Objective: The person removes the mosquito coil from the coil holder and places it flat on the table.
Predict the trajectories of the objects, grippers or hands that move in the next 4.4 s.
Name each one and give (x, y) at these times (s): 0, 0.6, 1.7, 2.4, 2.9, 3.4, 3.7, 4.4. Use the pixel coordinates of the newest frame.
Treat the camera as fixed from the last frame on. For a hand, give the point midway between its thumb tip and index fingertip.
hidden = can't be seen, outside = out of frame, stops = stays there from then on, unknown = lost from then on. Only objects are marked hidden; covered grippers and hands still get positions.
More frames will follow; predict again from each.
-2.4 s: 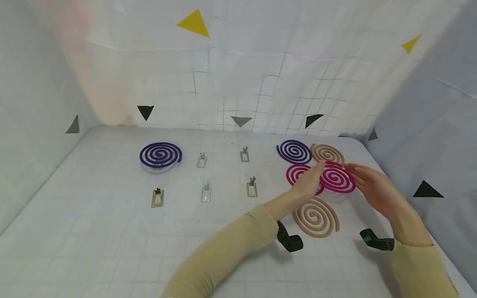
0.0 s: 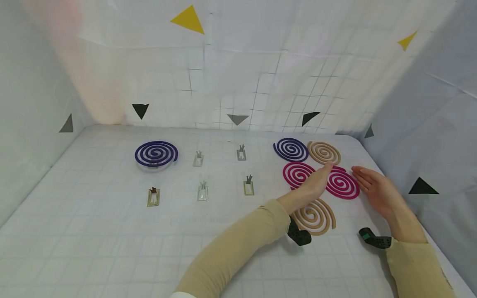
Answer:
left hand: (336, 164) (326, 159) (294, 151) (233, 159) (187, 157) (151, 144) (137, 141) unknown
right hand: (364, 167) (365, 161) (341, 155) (310, 154) (268, 160) (243, 154) (225, 152) (194, 151)

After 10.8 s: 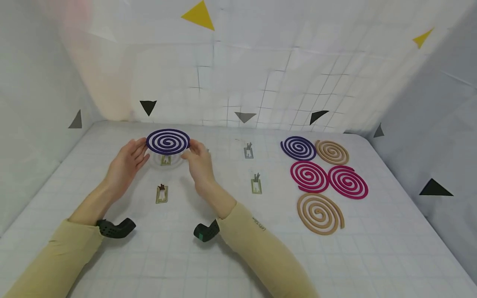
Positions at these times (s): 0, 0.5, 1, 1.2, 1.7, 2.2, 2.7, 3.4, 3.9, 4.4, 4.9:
purple mosquito coil: (168, 142) (178, 141) (189, 143) (195, 145) (207, 151) (219, 155) (228, 156) (248, 158) (268, 161) (285, 164) (305, 172)
left hand: (145, 138) (155, 139) (167, 143) (173, 145) (186, 151) (198, 157) (209, 157) (229, 160) (253, 163) (272, 167) (293, 174)
right hand: (191, 147) (202, 148) (214, 149) (220, 151) (234, 155) (246, 159) (256, 161) (275, 164) (299, 165) (319, 167) (336, 171)

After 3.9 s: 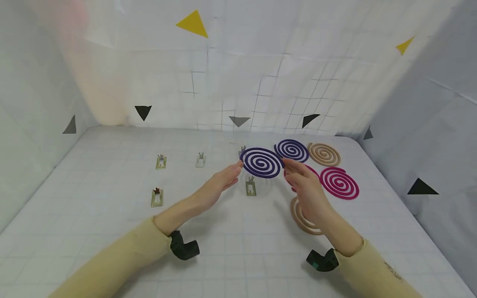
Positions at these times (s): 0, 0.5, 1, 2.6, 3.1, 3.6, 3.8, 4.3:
purple mosquito coil: (262, 162) (278, 166) (297, 172) (354, 217) stops
left hand: (247, 165) (265, 169) (286, 175) (368, 228) (370, 229) (370, 226) (369, 228) (366, 228)
right hand: (291, 166) (310, 168) (327, 172) (384, 212) (380, 206) (380, 205) (378, 203) (384, 204)

